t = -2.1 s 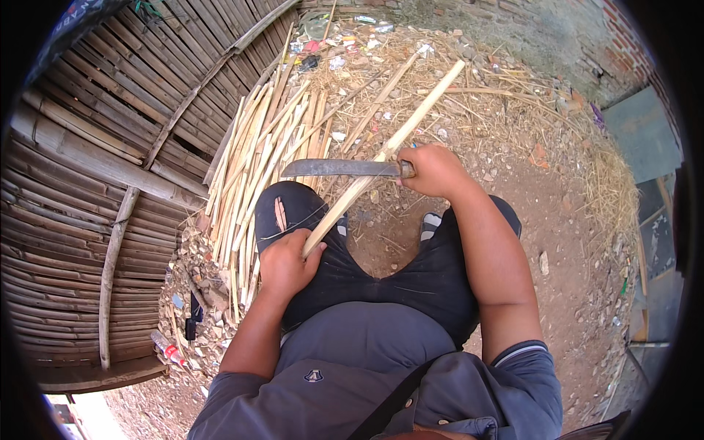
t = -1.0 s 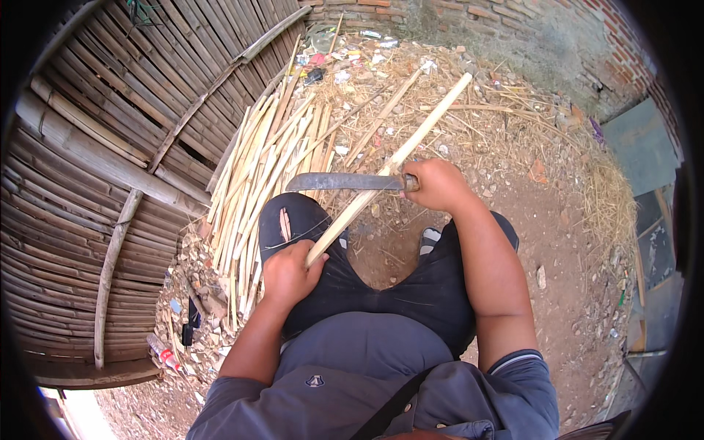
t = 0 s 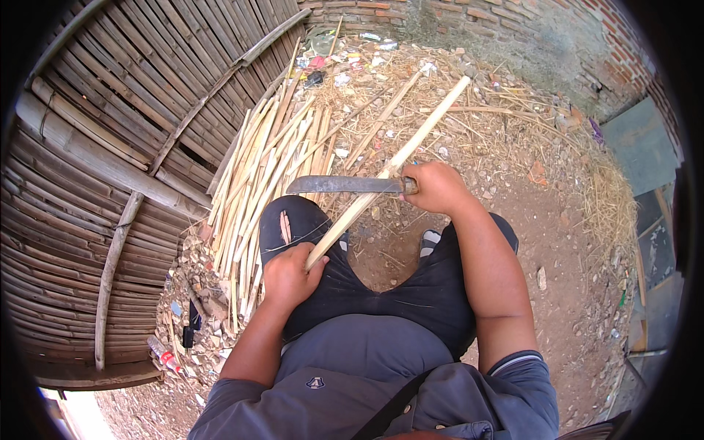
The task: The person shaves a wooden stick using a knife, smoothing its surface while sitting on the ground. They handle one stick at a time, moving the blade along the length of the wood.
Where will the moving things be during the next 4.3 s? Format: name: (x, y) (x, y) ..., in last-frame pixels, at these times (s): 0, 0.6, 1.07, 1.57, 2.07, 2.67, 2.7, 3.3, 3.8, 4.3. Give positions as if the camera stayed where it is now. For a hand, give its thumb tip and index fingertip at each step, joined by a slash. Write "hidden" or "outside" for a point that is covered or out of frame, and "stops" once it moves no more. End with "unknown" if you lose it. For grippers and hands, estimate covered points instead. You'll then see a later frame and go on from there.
long pale wooden stick: (387, 170) (387, 171) (385, 179) (387, 183) (391, 161) (384, 155) (383, 159) (383, 157) (382, 150) (384, 142)
large machete-style knife: (355, 184) (355, 185) (359, 189) (359, 191) (366, 173) (378, 138) (375, 143) (356, 180) (364, 162) (373, 151)

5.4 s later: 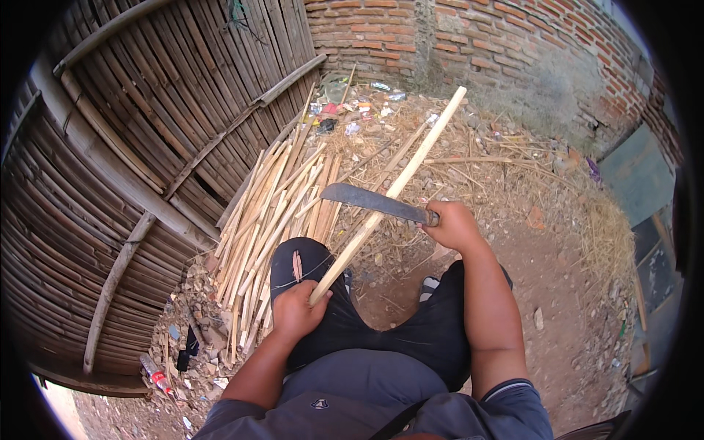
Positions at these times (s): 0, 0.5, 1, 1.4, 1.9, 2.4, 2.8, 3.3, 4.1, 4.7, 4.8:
long pale wooden stick: (391, 195) (387, 200) (388, 200) (388, 200) (388, 202) (389, 204) (389, 204) (389, 204) (392, 213) stops
large machete-style knife: (381, 203) (368, 227) (367, 226) (359, 236) (359, 237) (357, 244) (357, 245) (357, 244) (358, 250) stops
right hand: (422, 229)/(428, 218) (413, 239)/(417, 227) (411, 239)/(415, 228) (409, 244)/(409, 232) (408, 247)/(409, 234) (402, 252)/(408, 238) (403, 252)/(408, 238) (402, 253)/(408, 238) (405, 261)/(406, 244) stops

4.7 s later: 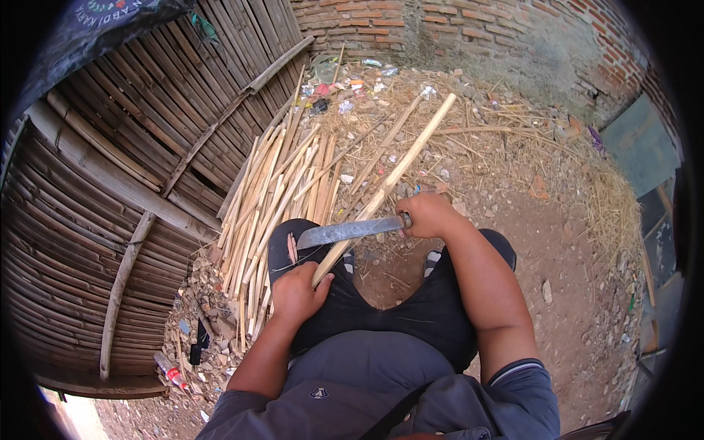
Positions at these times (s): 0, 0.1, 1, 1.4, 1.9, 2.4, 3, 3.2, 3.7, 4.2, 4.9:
large machete-style knife: (354, 229) (354, 229) (355, 229) (355, 230) (354, 230) (354, 230) (355, 230) (354, 230) (347, 219) (345, 211) (340, 227)

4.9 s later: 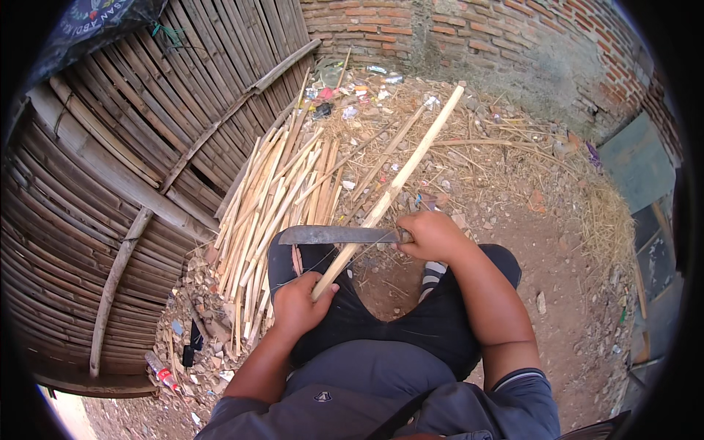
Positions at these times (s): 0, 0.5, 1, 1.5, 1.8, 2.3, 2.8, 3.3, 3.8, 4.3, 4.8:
long pale wooden stick: (391, 194) (393, 194) (394, 201) (395, 199) (395, 201) (395, 207) stops
large machete-style knife: (347, 234) (350, 236) (352, 241) (351, 241) (351, 241) (353, 245) stops

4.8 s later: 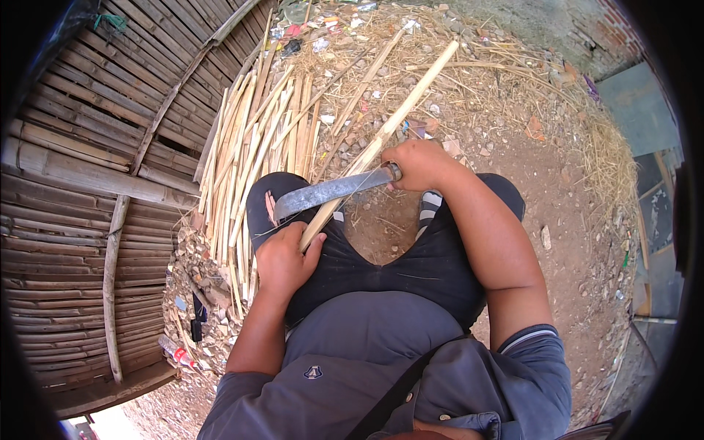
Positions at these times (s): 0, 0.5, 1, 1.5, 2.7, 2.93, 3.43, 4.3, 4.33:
long pale wooden stick: (378, 141) (378, 141) (378, 141) (379, 140) (379, 140) (375, 126) (375, 117) stops
large machete-style knife: (337, 188) (336, 188) (337, 189) (336, 187) (336, 188) (328, 179) (323, 183) (333, 179) (332, 177)
right hand: (393, 189)/(389, 167) (393, 188)/(389, 167) (394, 189)/(390, 168) (393, 189)/(389, 167) (389, 191)/(390, 169) (383, 186)/(388, 167) (386, 172)/(382, 155) (394, 169)/(391, 150) (394, 166)/(392, 147)

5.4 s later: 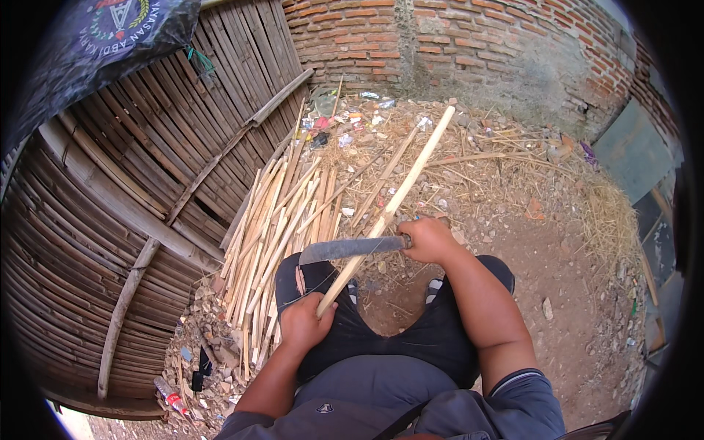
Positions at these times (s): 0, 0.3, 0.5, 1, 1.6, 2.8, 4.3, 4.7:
large machete-style knife: (356, 246) (357, 248) (357, 248) (354, 257) (355, 262) (354, 263) (356, 256) (358, 244)

